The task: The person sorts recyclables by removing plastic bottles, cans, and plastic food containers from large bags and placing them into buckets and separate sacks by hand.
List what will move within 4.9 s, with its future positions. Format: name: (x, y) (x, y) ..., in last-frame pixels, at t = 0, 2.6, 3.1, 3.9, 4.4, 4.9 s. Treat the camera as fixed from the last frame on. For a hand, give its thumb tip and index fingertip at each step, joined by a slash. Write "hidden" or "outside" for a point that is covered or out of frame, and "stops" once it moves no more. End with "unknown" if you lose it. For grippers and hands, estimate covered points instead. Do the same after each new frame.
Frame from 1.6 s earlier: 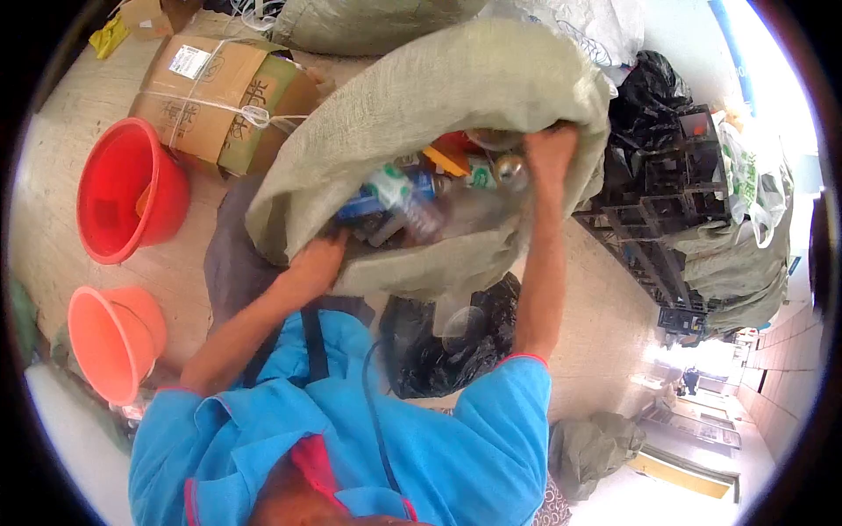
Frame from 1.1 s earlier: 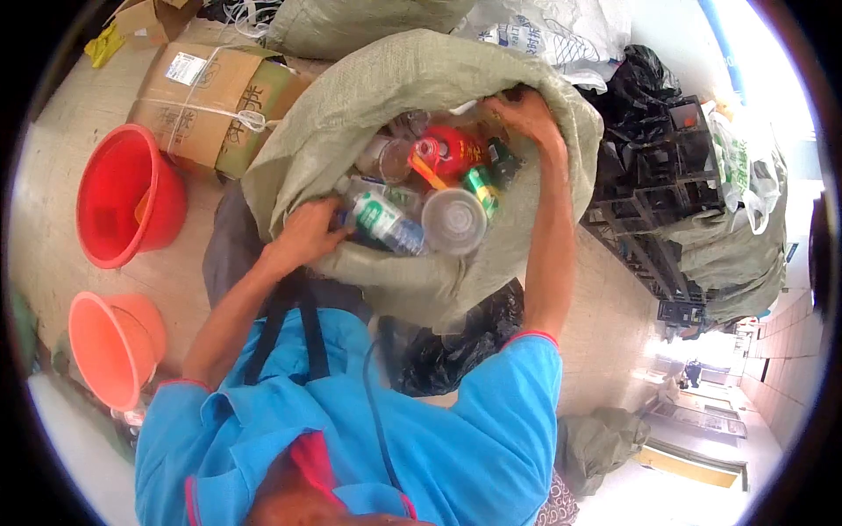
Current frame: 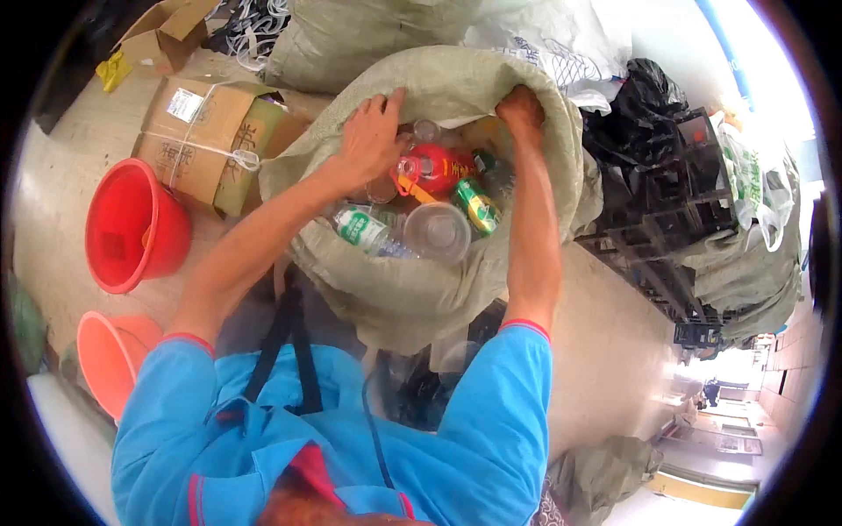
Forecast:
large grey-green woven sack: (428, 191) (366, 190) (384, 227) (401, 261) (400, 241) (404, 246)
white food tub with yellow inside: hidden (333, 170) (444, 261) (547, 349) (474, 391) (495, 396)
left hand: (408, 138)/(405, 96) outside unknown
right hand: (504, 99)/(512, 94) (341, 152)/(336, 138) unknown

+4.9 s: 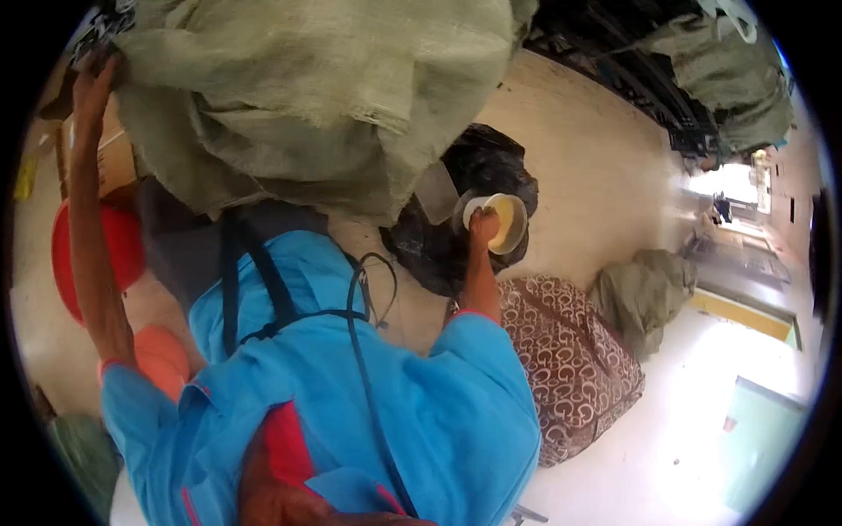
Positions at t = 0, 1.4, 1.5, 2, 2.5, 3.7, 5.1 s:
large grey-green woven sack: (322, 99) (364, 52) (366, 49) (351, 37) (336, 39) (334, 64) (334, 64)
green and gold drink can: hidden (429, 13) (429, 13) (429, 13) (409, 1) (286, 58) (110, 317)
green and gold drink can: (378, 45) (378, 45) (378, 45) (378, 45) (378, 45) outside (97, 334)

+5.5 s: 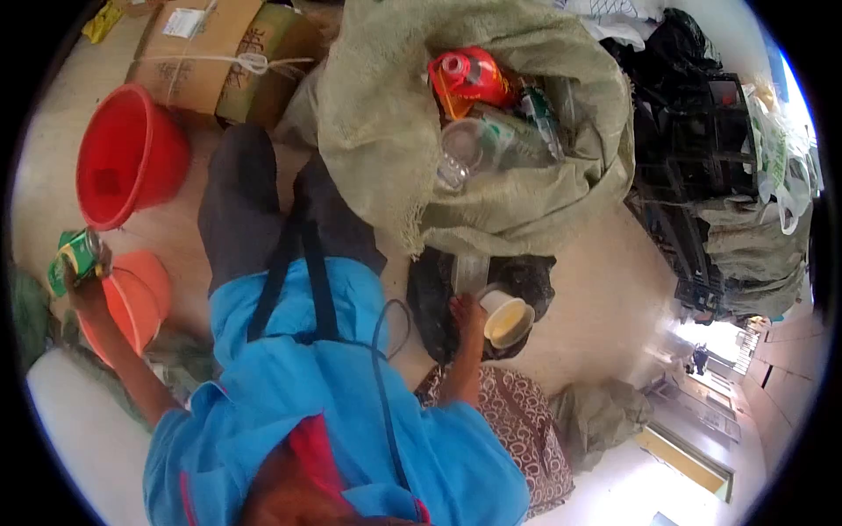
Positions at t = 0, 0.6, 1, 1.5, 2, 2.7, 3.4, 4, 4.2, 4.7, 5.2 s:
green and gold drink can: (83, 256) (81, 270) (71, 281) (107, 280) hidden hidden hidden hidden hidden hidden (118, 304)
green and gold drink can: (64, 270) (85, 285) (86, 292) (122, 299) hidden hidden hidden hidden hidden hidden hidden
clear plastic cup: (467, 145) (467, 145) (471, 131) (476, 115) (480, 100) (568, 277) (499, 280) stops
clear water bottle with green label: hidden hidden hidden hidden hidden (419, 158) (411, 146) (391, 174) (405, 170) (444, 106) (333, 121)
clear bottle with white barcode label: hidden hidden hidden hidden hidden hidden hidden (410, 135) (450, 147) (518, 151) (415, 68)
left hand: (66, 264)/(79, 237) (71, 273)/(78, 271) (67, 284)/(71, 282) (107, 278)/(112, 273) (138, 176)/(138, 163) (415, 171)/(421, 144) (369, 164)/(406, 128) (356, 168)/(382, 143) (372, 158)/(396, 137) (443, 152)/(444, 96) (296, 120)/(349, 82)
right hand: (472, 292)/(464, 291) (533, 151)/(541, 147) (486, 139)/(496, 135) (532, 145)/(537, 154) (498, 112)/(495, 122) (567, 295)/(555, 297) (529, 271)/(526, 268) (409, 159)/(438, 136) (459, 175)/(490, 157) (545, 192)/(530, 183) (424, 140)/(429, 131)

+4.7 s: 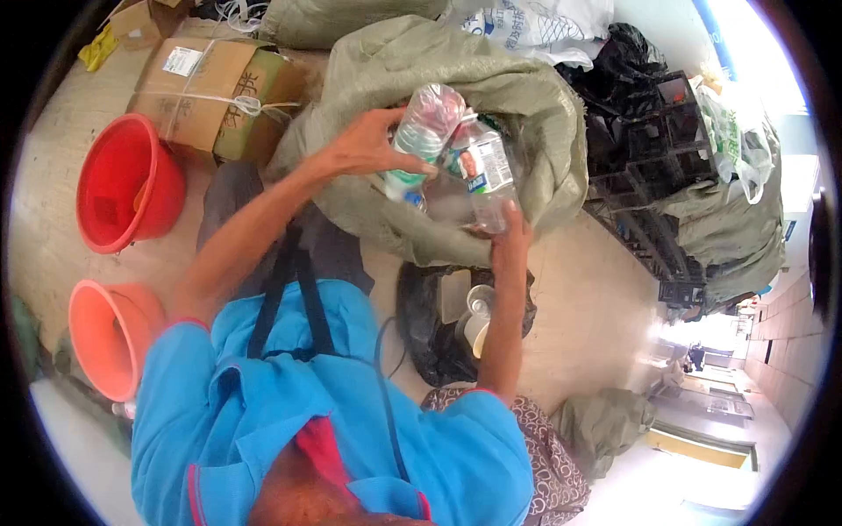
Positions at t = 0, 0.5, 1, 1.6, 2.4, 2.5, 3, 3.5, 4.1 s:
clear water bottle with green label: (424, 135) (341, 147) (165, 225) (146, 454) hidden hidden hidden hidden hidden
clear bottle with white barcode label: (484, 171) (396, 107) (167, 179) (169, 449) hidden hidden hidden hidden hidden
left hand: (425, 171)/(423, 128) (313, 144)/(350, 117) (139, 250)/(157, 206) (139, 465)/(143, 453) (107, 401)/(101, 402) (97, 352)/(91, 347) (423, 205)/(428, 186) (393, 236)/(410, 202) (424, 221)/(412, 214)
right hand: (510, 201)/(498, 198) (407, 167)/(409, 161) (205, 201)/(218, 195) (158, 291)/(162, 272) (498, 154)/(500, 153) (474, 171)/(482, 168) (449, 232)/(468, 186) (454, 204)/(471, 173) (449, 223)/(440, 176)

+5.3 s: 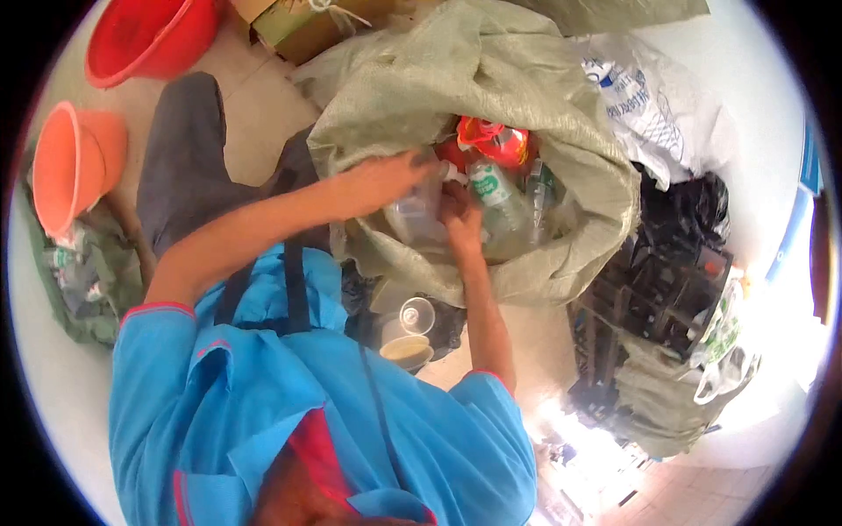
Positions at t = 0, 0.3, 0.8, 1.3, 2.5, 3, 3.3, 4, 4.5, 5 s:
clear rectangular food container: (418, 195) (423, 121) (413, 132) (397, 147) (247, 208) (425, 349) (419, 357) (430, 333) (434, 356) (434, 356)
clear round food container: hidden (444, 220) (479, 211) (454, 190) (283, 212) (433, 353) (425, 363) (443, 341) (433, 366) (433, 366)
clear water bottle with green label: (496, 195) (496, 195) hidden hidden (480, 197) (474, 201) stops
black plastic trash bag: (401, 322) (401, 322) (401, 322) (401, 322) (401, 322) (401, 322) (401, 322) (401, 322) (406, 312) (420, 340)
left hand: (398, 182)/(430, 164) (380, 121)/(380, 106) (402, 107)/(394, 111) (410, 119)/(413, 132) (255, 183)/(270, 149) (389, 274)/(390, 243) (382, 306)/(385, 272) (366, 271)/(367, 259) (363, 271)/(368, 262) (379, 286)/(377, 277)
right hand: (439, 209)/(443, 185) (413, 215)/(426, 204) (495, 233)/(495, 226) (489, 230)/(480, 219) (463, 228)/(500, 216) (381, 304)/(391, 281) (390, 345)/(392, 336) (413, 321)/(409, 320) (370, 355)/(361, 357) (415, 416)/(409, 413)

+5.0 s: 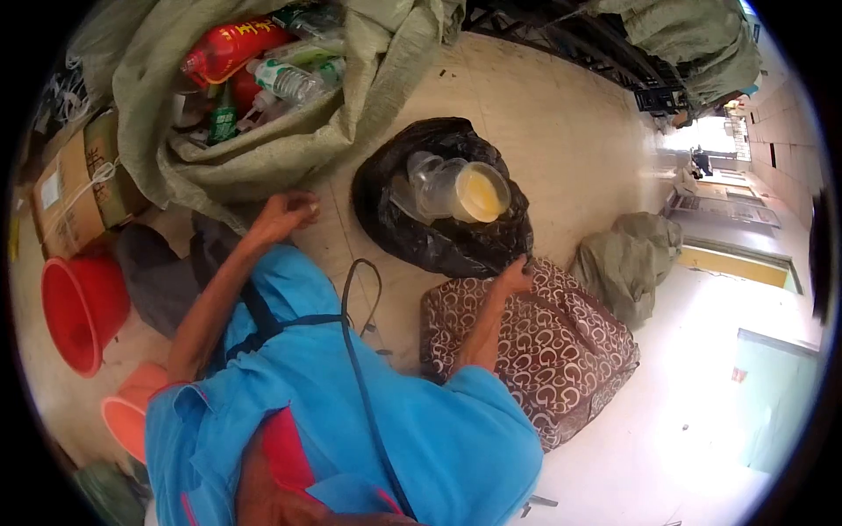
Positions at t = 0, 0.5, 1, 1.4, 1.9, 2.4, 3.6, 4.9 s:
clear water bottle with green label: (288, 82) (288, 82) (288, 82) (288, 82) (288, 82) (280, 79) (277, 73) (301, 43)
black plastic trash bag: (442, 197) (455, 220) (447, 226) (447, 228) (450, 193) (417, 187) stops
large red plastic bottle: (237, 49) (237, 49) (237, 49) (237, 49) (237, 49) (237, 49) (227, 29) (90, 303)
left hand: (313, 205)/(315, 203) (317, 206)/(322, 202) (304, 204)/(306, 201) (289, 210)/(294, 205) (257, 180)/(266, 172) (229, 185)/(225, 146) (215, 53)/(202, 26) (107, 347)/(106, 326)
right hand: (521, 255)/(516, 259) (538, 254)/(545, 263) (456, 200)/(468, 197) (391, 183)/(403, 184) (443, 109)/(456, 107) (269, 98)/(287, 63) (254, 88)/(279, 59) (299, 60)/(309, 31)

